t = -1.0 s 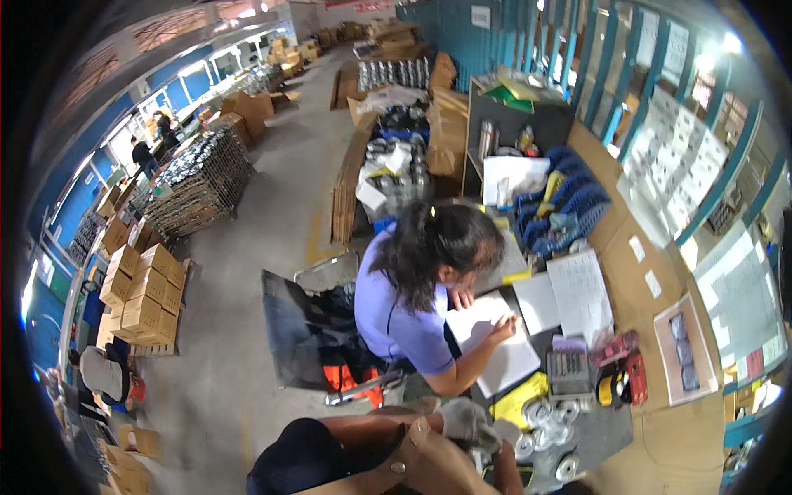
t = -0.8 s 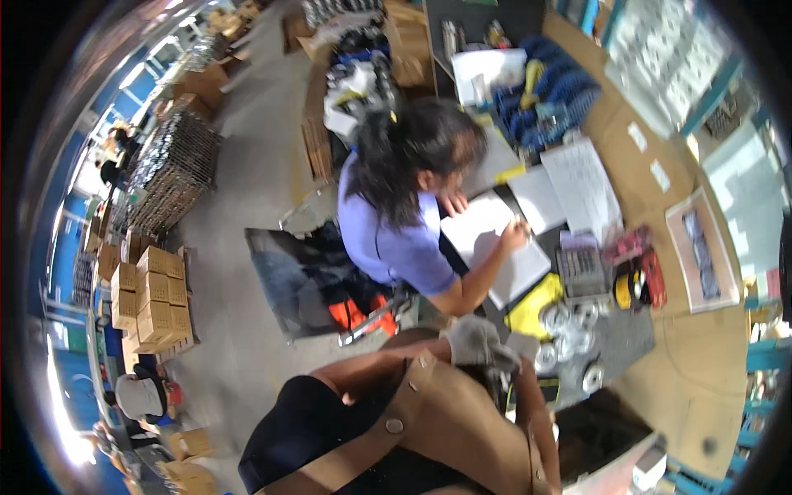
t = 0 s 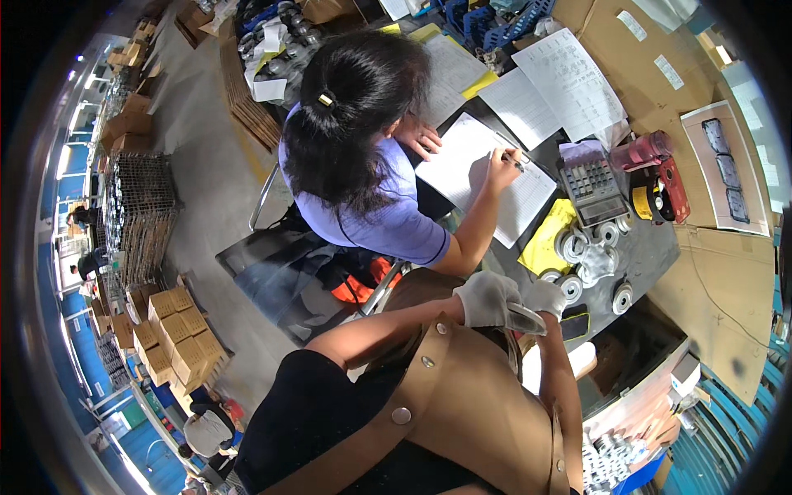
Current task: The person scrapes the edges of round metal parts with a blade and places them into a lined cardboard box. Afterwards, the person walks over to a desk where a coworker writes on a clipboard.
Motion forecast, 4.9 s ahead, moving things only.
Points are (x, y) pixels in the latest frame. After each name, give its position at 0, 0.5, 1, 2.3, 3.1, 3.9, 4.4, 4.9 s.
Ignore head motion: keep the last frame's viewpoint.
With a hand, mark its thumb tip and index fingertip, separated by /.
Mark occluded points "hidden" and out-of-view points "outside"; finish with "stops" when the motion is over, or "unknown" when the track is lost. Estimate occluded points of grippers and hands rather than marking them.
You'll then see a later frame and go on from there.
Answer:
left hand: (518, 322)/(514, 308) (515, 311)/(511, 298) (514, 311)/(512, 299) (506, 301)/(504, 293) (515, 313)/(510, 303) (525, 334)/(515, 323) (524, 326)/(516, 313) (515, 325)/(509, 312)
right hand: (525, 312)/(528, 311) (530, 292)/(533, 295) (530, 294)/(533, 297) (532, 298)/(533, 297) stops

